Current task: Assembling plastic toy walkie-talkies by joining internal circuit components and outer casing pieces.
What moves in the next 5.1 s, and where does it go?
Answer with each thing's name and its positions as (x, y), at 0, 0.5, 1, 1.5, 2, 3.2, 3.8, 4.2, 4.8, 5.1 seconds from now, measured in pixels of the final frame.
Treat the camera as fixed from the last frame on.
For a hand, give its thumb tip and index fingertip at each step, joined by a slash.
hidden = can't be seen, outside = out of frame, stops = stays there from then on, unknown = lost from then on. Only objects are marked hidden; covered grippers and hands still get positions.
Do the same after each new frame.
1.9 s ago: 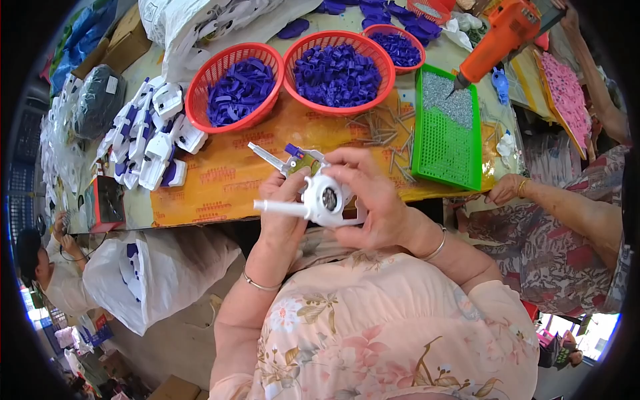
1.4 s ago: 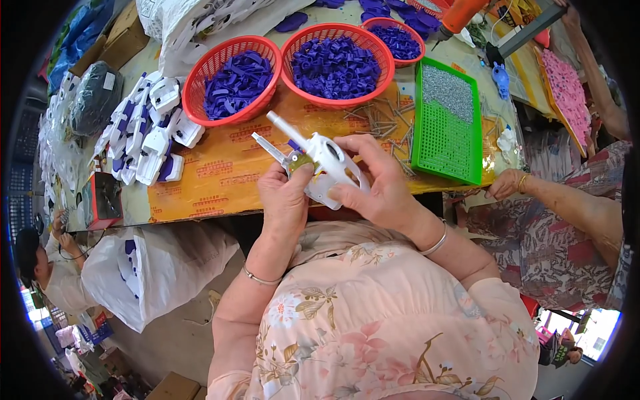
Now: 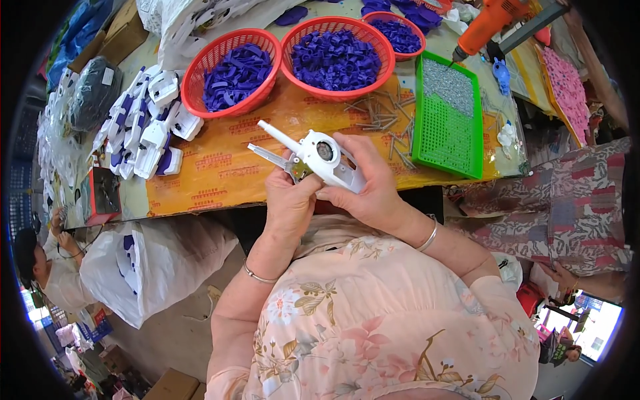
white walkie-talkie front shell with round speaker opening: (328, 160) (323, 166) (327, 174) (331, 166) (350, 145) (351, 141) (346, 142) stops
white walkie-talkie back shell with circuit board and purple knob: (305, 173) (313, 170) (319, 177) (324, 171) (338, 152) (337, 147) (332, 148) (328, 148) (328, 145) (331, 144)
purple plastic side button strip: hidden hidden hidden hidden hidden (282, 142) (306, 160) (315, 159) (318, 153) (321, 150)
left hand: (324, 174)/(311, 143) (316, 177)/(308, 146) (318, 188)/(314, 144) (325, 187)/(320, 145) (220, 78)/(225, 67) (277, 145)/(278, 126) (300, 163)/(302, 148) (310, 157)/(307, 141) (316, 151)/(311, 140) (317, 149)/(313, 137)
right hand: (323, 194)/(336, 137) (321, 199)/(328, 141) (327, 201)/(335, 148) (331, 193)/(340, 142) (340, 175)/(359, 126) (341, 174)/(359, 122) (337, 172)/(353, 122) stops

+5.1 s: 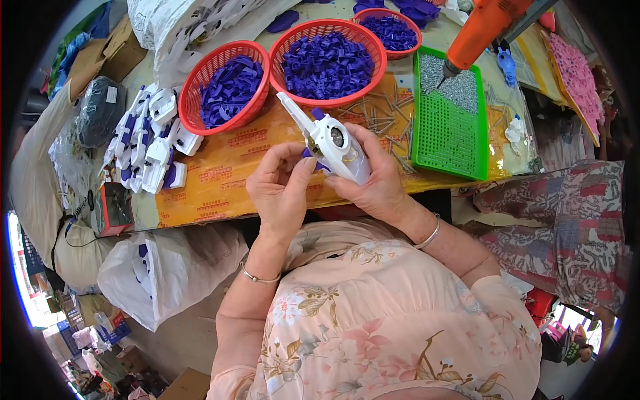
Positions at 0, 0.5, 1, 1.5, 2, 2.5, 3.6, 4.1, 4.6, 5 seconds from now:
white walkie-talkie front shell with round speaker opening: (338, 146) (338, 146) (338, 146) (343, 149) (339, 156) (337, 154) (341, 159) (333, 164) (329, 171) (327, 173)
white walkie-talkie back shell with circuit board and purple knob: (326, 152) (326, 152) (326, 152) (327, 156) (323, 164) (322, 162) (324, 170) (319, 172) (320, 178) (319, 180)
purple plastic side button strip: (315, 160) (314, 157) (313, 155) (315, 158) (311, 167) (309, 164) (317, 174) (313, 180) (309, 184) (308, 186)
left hand: (310, 159)/(305, 147) (311, 158)/(306, 150) (313, 156)/(304, 147) (318, 163)/(297, 149) (312, 165)/(301, 143) (313, 165)/(304, 154) (324, 175)/(317, 137) (316, 185)/(312, 139) (315, 189)/(311, 139) (314, 193)/(314, 140)
right hand: (331, 181)/(344, 126) (331, 180)/(347, 125) (332, 179)/(348, 123) (335, 184)/(351, 128) (332, 190)/(346, 132) (332, 187)/(346, 129) (336, 195)/(342, 137) (335, 197)/(338, 142) (335, 195)/(340, 145) (335, 194)/(343, 147)

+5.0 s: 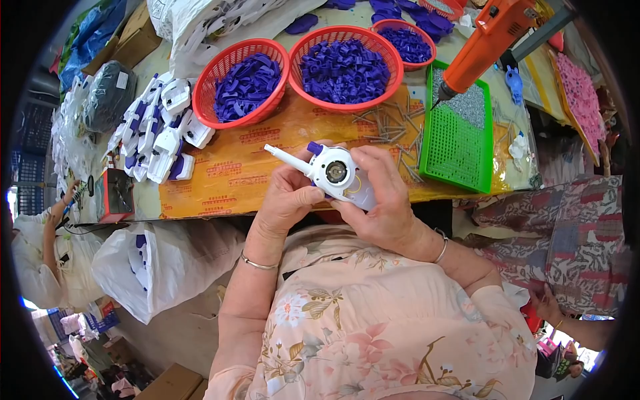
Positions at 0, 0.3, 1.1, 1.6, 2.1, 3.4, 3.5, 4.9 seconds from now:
left hand: (325, 194)/(327, 143) (331, 191)/(330, 146) (334, 185)/(330, 153) (333, 179)/(332, 147) (331, 176)/(330, 151) (342, 174)/(331, 153) stops
right hand: (345, 197)/(357, 152) (345, 196)/(357, 155) (340, 198)/(352, 156) (334, 203)/(349, 159) stops

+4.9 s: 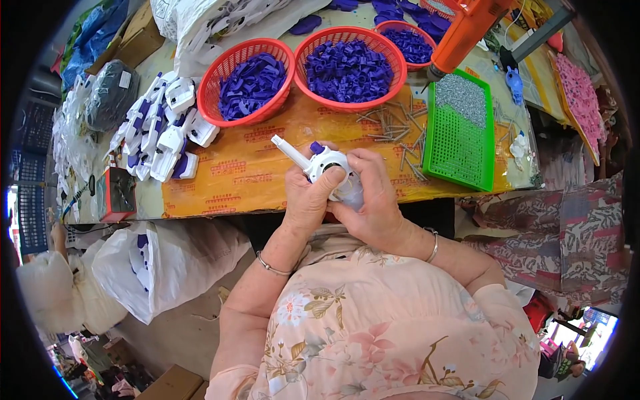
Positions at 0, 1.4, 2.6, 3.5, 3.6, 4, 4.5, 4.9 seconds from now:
white walkie-talkie front shell with round speaker opening: (335, 176) (336, 175) (330, 170) (310, 162) (309, 160) (313, 159) stops
white walkie-talkie back shell with circuit board and purple knob: (329, 180) (329, 178) (324, 174) (303, 162) (302, 160) (305, 159) stops
left hand: (343, 170)/(333, 149) (346, 171)/(329, 147) (340, 168)/(325, 145) (309, 148)/(311, 148) (309, 147)/(311, 149) (309, 143)/(312, 144) stops
right hand: (337, 201)/(352, 158) (336, 201)/(352, 157) (333, 195)/(346, 154) (307, 183)/(321, 149) (307, 184)/(316, 153) (308, 182)/(316, 157) (310, 175)/(324, 143) (310, 178)/(316, 152)

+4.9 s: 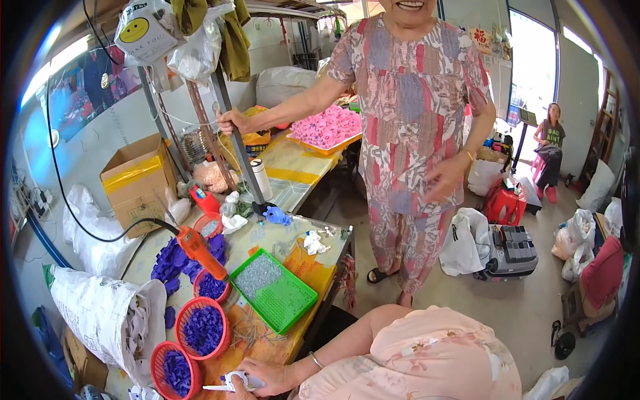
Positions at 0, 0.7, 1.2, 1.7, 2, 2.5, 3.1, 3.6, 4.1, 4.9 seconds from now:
left hand: (234, 374)/(238, 373) (234, 376)/(237, 373) (235, 377)/(231, 375) (238, 381)/(232, 375) (243, 379)/(235, 372) (232, 390)/(225, 374) (242, 388)/(230, 375) (252, 385)/(228, 374) (255, 390)/(231, 374) (246, 388)/(233, 382)
right hand: (249, 392)/(237, 378) (255, 392)/(236, 372) (258, 394)/(239, 372) (261, 392)/(241, 369) (262, 390)/(241, 366) (262, 386)/(239, 367) (264, 385)/(239, 364) stops

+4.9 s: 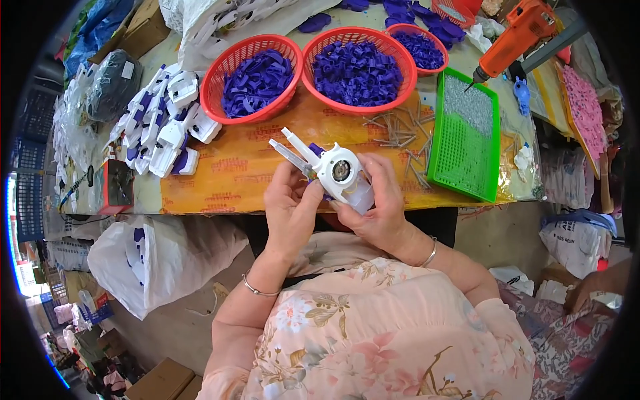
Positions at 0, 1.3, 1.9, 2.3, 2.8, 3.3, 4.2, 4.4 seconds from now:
white walkie-talkie front shell with round speaker opening: (343, 175) (344, 177) (342, 182) (343, 180) (336, 184) (333, 186) stops
white walkie-talkie back shell with circuit board and purple knob: (320, 177) (321, 179) (321, 190) stops
purple plastic side button strip: (325, 195) (324, 195) (318, 200) (317, 200) (316, 199) (312, 199) (308, 198) hidden
left hand: (322, 180)/(313, 155) (319, 179)/(313, 158) (326, 204)/(321, 153) (324, 208)/(321, 154) (323, 208)/(317, 153) (324, 208)/(317, 150) (326, 208)/(319, 150) (330, 201)/(321, 156)
right hand: (341, 201)/(360, 155) (341, 204)/(361, 157) (343, 208)/(356, 158) (345, 210)/(353, 159) (344, 212)/(353, 162) (341, 213)/(349, 164) stops

